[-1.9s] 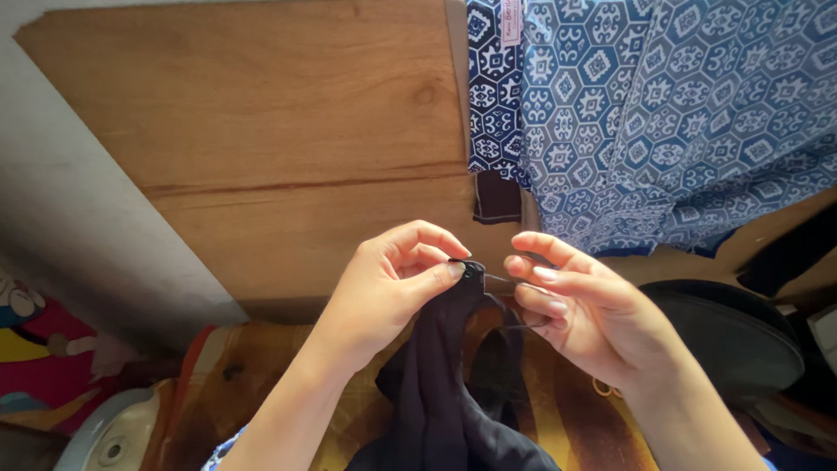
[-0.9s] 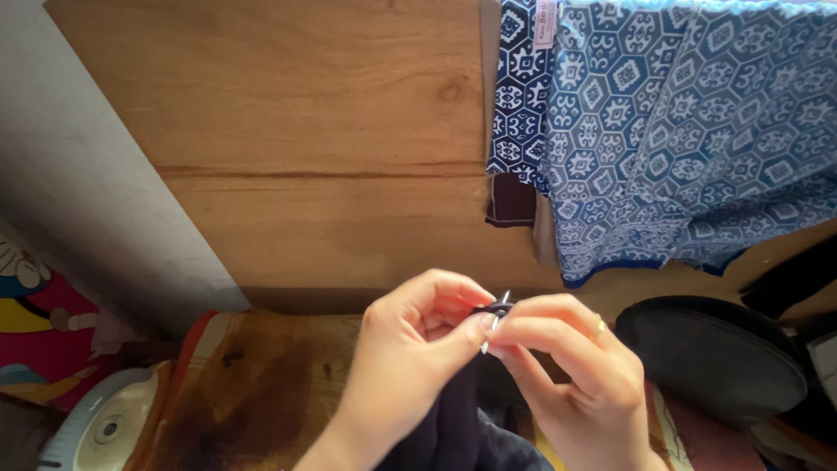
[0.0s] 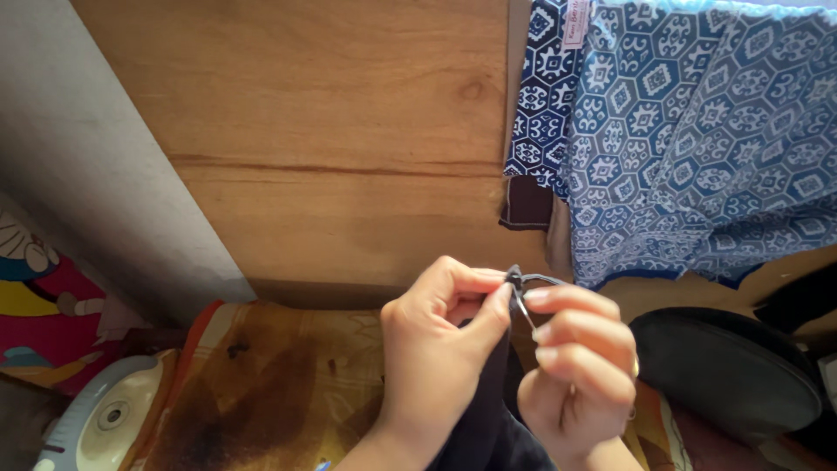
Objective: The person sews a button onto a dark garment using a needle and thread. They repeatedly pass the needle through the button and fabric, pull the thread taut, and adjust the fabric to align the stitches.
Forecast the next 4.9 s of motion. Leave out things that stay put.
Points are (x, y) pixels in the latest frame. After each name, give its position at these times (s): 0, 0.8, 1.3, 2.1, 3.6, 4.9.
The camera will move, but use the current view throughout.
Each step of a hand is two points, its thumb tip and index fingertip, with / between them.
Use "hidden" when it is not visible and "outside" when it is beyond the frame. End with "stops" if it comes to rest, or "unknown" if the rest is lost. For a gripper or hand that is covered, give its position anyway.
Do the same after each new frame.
dark garment: (490, 412) (475, 408) (477, 413) (452, 422) (449, 425) (439, 392)
sewing needle with thread: (524, 311) (518, 280) (514, 288) (515, 286) (539, 172) (469, 301)
left hand: (506, 290)/(498, 289) (485, 288)/(475, 289) (490, 291)/(480, 291) (491, 314)/(465, 341) (486, 350)/(472, 363) (443, 275)/(441, 274)
right hand: (547, 328)/(564, 341) (542, 300)/(530, 280) (529, 310)/(522, 301) (536, 280)/(517, 291) (568, 169)/(519, 162) (478, 321)/(480, 322)

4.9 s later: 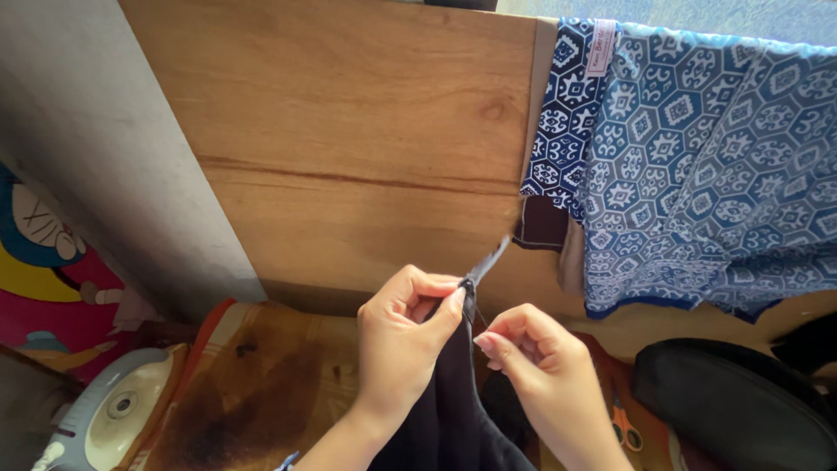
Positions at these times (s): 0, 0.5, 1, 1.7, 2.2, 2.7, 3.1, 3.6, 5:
dark garment: (447, 412) (448, 410) (450, 418) (451, 438) (447, 439) (444, 431) (437, 423) (446, 428) (498, 428)
sewing needle with thread: (481, 322) (537, 324) (547, 297) (509, 308) (543, 288) (558, 216) (552, 195) (494, 336) (555, 249)
left hand: (457, 295)/(456, 294) (463, 292)/(458, 289) (475, 336)/(460, 336) (485, 349)/(467, 367) (485, 353)/(463, 376) (483, 342)/(458, 366) (475, 328)/(464, 333) (478, 310)/(467, 304) (515, 320)/(522, 314)
right hand: (489, 343)/(491, 344) (571, 353)/(559, 334) (548, 315)/(540, 301) (523, 301)/(518, 322) (568, 253)/(546, 273) (586, 212)/(541, 192) (585, 188)/(544, 168) (514, 325)/(502, 324) (586, 252)/(566, 250)

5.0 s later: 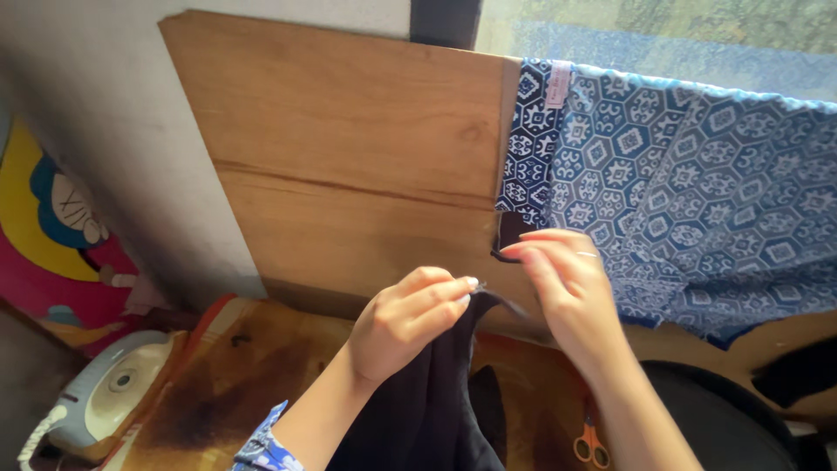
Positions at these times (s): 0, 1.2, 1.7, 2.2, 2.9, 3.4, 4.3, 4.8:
dark garment: (429, 399) (426, 397) (458, 383) (443, 376) (417, 379) (454, 393) (458, 405) (458, 410)
sewing needle with thread: (502, 251) (525, 206) (467, 289) (454, 354) (460, 375) (471, 338) (472, 323) (471, 324)
left hand: (456, 308)/(459, 302) (438, 311)/(440, 306) (453, 305)/(458, 301) (433, 283)/(435, 279) (405, 274)/(402, 273) (448, 305)/(444, 305) (459, 318)/(455, 317) (460, 324)/(454, 323)
right hand: (527, 255)/(513, 253) (539, 207)/(538, 221) (476, 296)/(469, 296) (466, 353)/(457, 346) (479, 387)/(472, 383) (494, 348)/(475, 338) (476, 339)/(464, 348) (478, 337)/(465, 353)

